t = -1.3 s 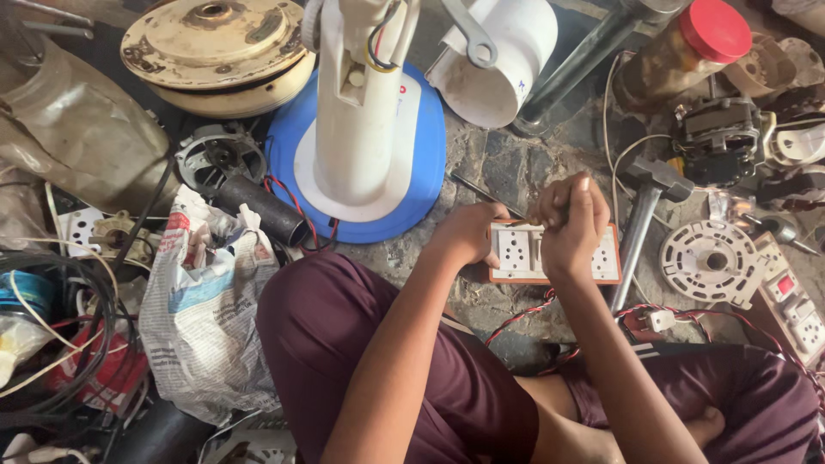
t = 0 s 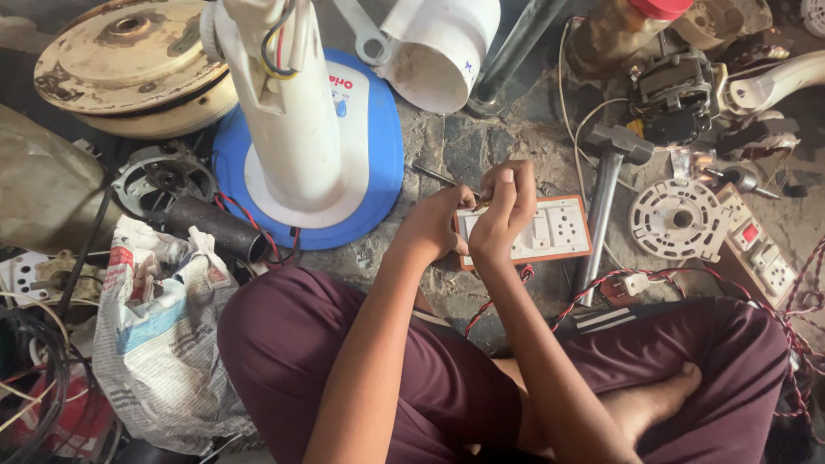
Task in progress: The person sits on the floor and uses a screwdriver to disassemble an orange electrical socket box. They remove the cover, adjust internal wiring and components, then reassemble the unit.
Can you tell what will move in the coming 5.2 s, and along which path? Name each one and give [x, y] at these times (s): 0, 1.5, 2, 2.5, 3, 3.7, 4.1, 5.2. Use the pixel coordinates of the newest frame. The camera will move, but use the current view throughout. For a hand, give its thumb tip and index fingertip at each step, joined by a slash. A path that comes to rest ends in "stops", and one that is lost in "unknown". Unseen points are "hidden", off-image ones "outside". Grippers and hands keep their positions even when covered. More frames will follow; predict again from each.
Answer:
orange socket box: [531, 254] [520, 260] [509, 265] [514, 264] [515, 262] [515, 268] [516, 263] [508, 264]
white switch and socket cover plate: [531, 232] [519, 237] [507, 243] [512, 244] [514, 242] [514, 246] [516, 240] [505, 243]
yellow screwdriver: [482, 197] [500, 180] [489, 207] [488, 199] [489, 205] [497, 197] [489, 201] [477, 213]
left hand: [465, 252]/[467, 205] [483, 205]/[485, 184] [494, 222]/[490, 193] [485, 209]/[484, 192] [493, 222]/[481, 192] [491, 221]/[487, 185] [492, 211]/[492, 194] [486, 214]/[485, 190]
right hand: [508, 172]/[493, 180] [516, 145]/[497, 168] [488, 196]/[504, 188] [470, 216]/[481, 168] [497, 200]/[512, 180] [489, 209]/[504, 181] [498, 196]/[508, 179] [487, 215]/[457, 196]

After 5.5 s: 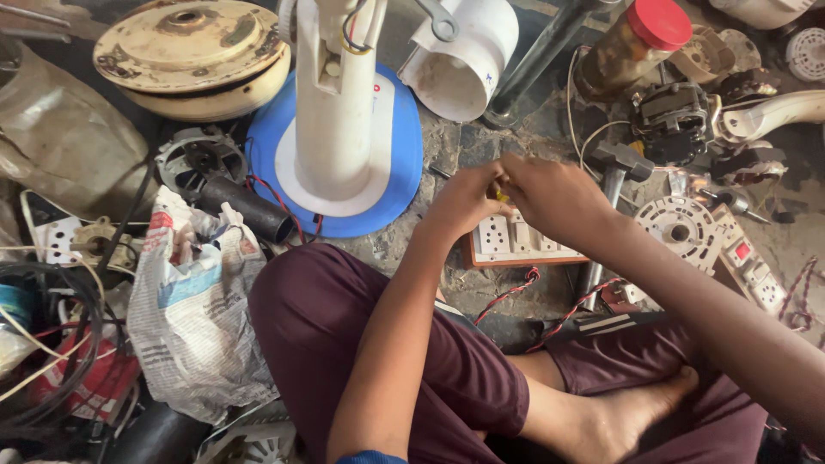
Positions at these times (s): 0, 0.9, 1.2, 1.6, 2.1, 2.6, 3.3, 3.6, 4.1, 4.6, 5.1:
orange socket box: [526, 259] [523, 263] [514, 262] [521, 264] [531, 257] [527, 252] [529, 255] [528, 253] [532, 241] [521, 257] [521, 255]
white switch and socket cover plate: [526, 238] [518, 242] [509, 241] [520, 239] [531, 235] [527, 231] [531, 234] [528, 234] [534, 224] [523, 242] [521, 243]
yellow screwdriver: [500, 192] hidden hidden hidden [565, 278] [566, 284] [565, 284] [566, 278] [579, 269] [583, 263] [578, 260]
left hand: [510, 216]/[505, 185] [479, 208]/[486, 201] [484, 211]/[492, 199] [483, 216]/[490, 207] [485, 214]/[481, 203] [490, 206]/[478, 204] [491, 204]/[476, 206] [522, 202]/[517, 199] [534, 234]/[539, 210] [528, 226]/[539, 232] [531, 234]/[538, 234]
right hand: [501, 184]/[509, 172] [531, 210]/[502, 195] [529, 216]/[501, 193] [552, 215]/[534, 192] [574, 301]/[575, 288] [569, 293]/[572, 282] [570, 294]/[571, 283] [565, 287]/[571, 278] [575, 274]/[588, 263] [577, 263]/[587, 251] [569, 263]/[583, 242]

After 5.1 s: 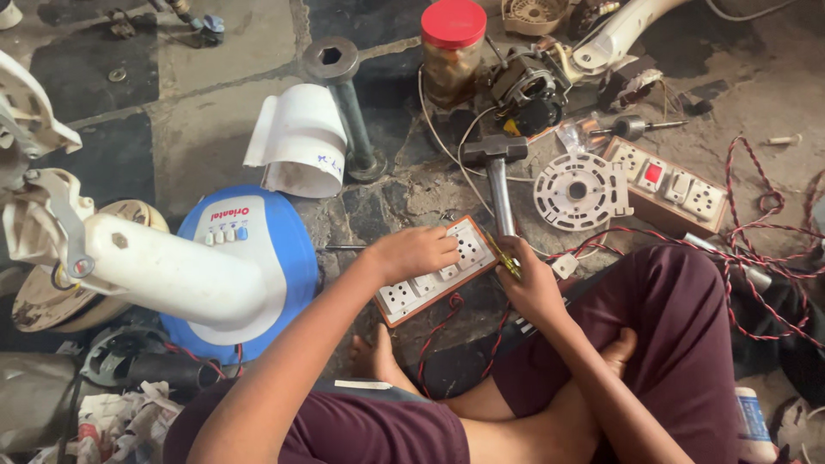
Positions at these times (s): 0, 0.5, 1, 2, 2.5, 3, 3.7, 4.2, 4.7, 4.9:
orange socket box: [438, 289] [451, 272] [455, 268] [464, 285] [460, 301] [468, 306] [464, 303] [479, 277] [476, 274] [463, 271]
white switch and socket cover plate: [433, 277] [448, 248] [447, 251] [466, 269] [459, 287] [463, 292] [455, 281] [468, 270] hidden hidden
yellow screwdriver: [507, 262] [524, 280] [504, 269] [477, 245] [517, 257] [501, 251] [492, 244] [427, 291] hidden hidden
left hand: [439, 263]/[447, 260] [455, 260]/[439, 221] [470, 280]/[443, 222] [486, 295]/[460, 226] [448, 279]/[475, 274] [473, 279]/[478, 274] [452, 240]/[456, 228] [425, 325]/[397, 260] [498, 321]/[457, 209] [496, 323]/[448, 214]
right hand: [498, 269]/[504, 240] [515, 286]/[509, 260] [508, 275]/[503, 261] [490, 265]/[487, 253] [513, 271]/[507, 239] [516, 299]/[492, 229] [505, 299]/[484, 231] [448, 325]/[414, 261] [466, 317]/[466, 239] [470, 333]/[467, 258]

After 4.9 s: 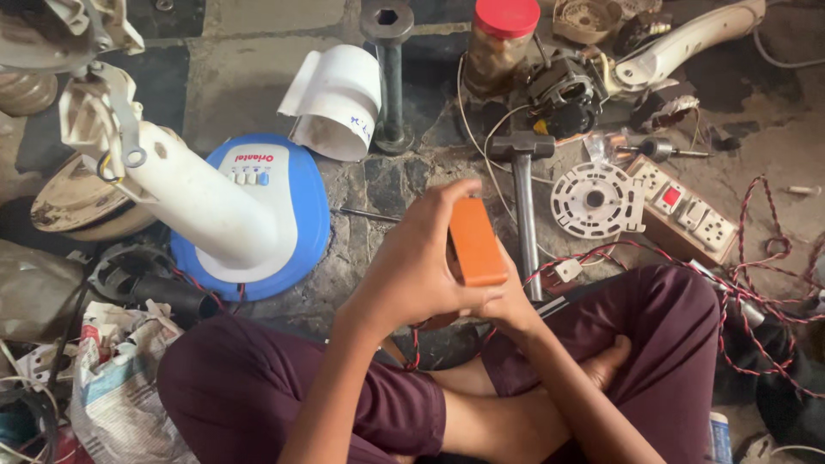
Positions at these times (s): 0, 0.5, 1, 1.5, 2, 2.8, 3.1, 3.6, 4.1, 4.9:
orange socket box: [474, 245] [455, 273] [422, 244] [429, 236] [427, 244] [452, 273] [440, 277] [432, 267] [425, 267] [443, 250]
white switch and socket cover plate: hidden hidden hidden hidden [401, 198] [434, 220] [424, 231] [436, 197] [431, 153] [387, 214]
yellow screwdriver: hidden hidden [476, 279] [436, 257] [467, 276] [495, 245] [505, 235] [487, 217] [489, 218] [507, 225]
left hand: [501, 292]/[474, 181] [435, 236]/[441, 222] [408, 221]/[390, 210] [419, 223]/[398, 212] [435, 234]/[403, 221] [431, 239]/[406, 224] [425, 232]/[414, 229] [433, 217]/[416, 218] [428, 191]/[420, 164] [357, 198]/[400, 201]
right hand: [470, 310]/[477, 240] [498, 267]/[474, 246] [476, 296]/[475, 272] [433, 263]/[442, 251] [474, 292]/[477, 272] [503, 245]/[501, 246] [498, 248]/[499, 237] [486, 227]/[492, 218] [492, 235]/[486, 230] [495, 235]/[505, 223]

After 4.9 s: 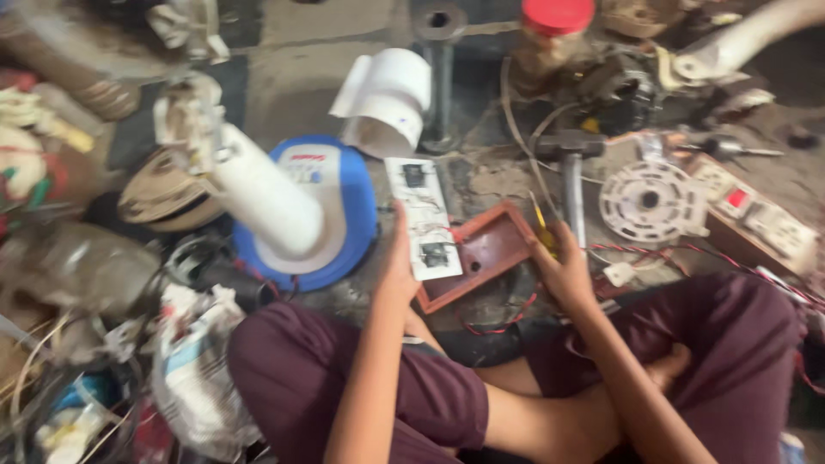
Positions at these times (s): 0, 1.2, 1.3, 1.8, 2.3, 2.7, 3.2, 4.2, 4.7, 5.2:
orange socket box: [477, 255] [450, 279] stops
white switch and socket cover plate: [423, 218] [455, 247] [456, 247] [462, 247] stops
yellow screwdriver: [544, 232] [547, 249] [545, 246] [528, 269] [568, 242] [579, 249] [561, 287] [559, 321] [558, 328] [558, 330]
left hand: [394, 202]/[436, 206] [457, 216]/[446, 242] [459, 216]/[445, 243] [465, 217]/[438, 242] [467, 217]/[442, 242] [464, 214]/[445, 240] stops
right hand: [531, 242]/[542, 231] [543, 255]/[539, 253] [542, 255]/[536, 251] [526, 273]/[520, 252] [560, 252]/[565, 236] [582, 240]/[569, 234] [564, 263]/[561, 229] [560, 245]/[541, 240] [545, 260]/[527, 267] [543, 267]/[524, 282]

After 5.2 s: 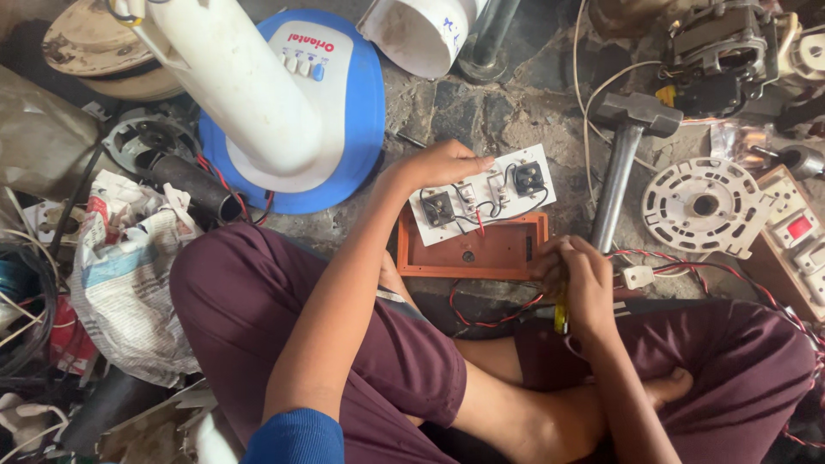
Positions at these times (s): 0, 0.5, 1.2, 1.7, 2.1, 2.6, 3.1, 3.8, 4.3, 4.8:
white switch and socket cover plate: [482, 195] [471, 160] [443, 170] [449, 174] [448, 178] [449, 179] [453, 178] stops
yellow screwdriver: [561, 313] hidden hidden [479, 281] stops
left hand: [492, 163]/[468, 188] [468, 129]/[445, 157] [442, 135]/[444, 158] [448, 145]/[438, 164] [449, 148]/[440, 163] [452, 147]/[448, 162] [456, 149]/[449, 164] [459, 147]/[452, 163] stops
right hand: [569, 246]/[542, 256] [566, 236]/[570, 230] [450, 226]/[457, 213] [464, 209]/[460, 213] [457, 213]/[454, 218] [457, 213]/[456, 220] [456, 216]/[454, 221] [459, 214]/[459, 217] [460, 208]/[458, 216] [459, 206]/[458, 214]

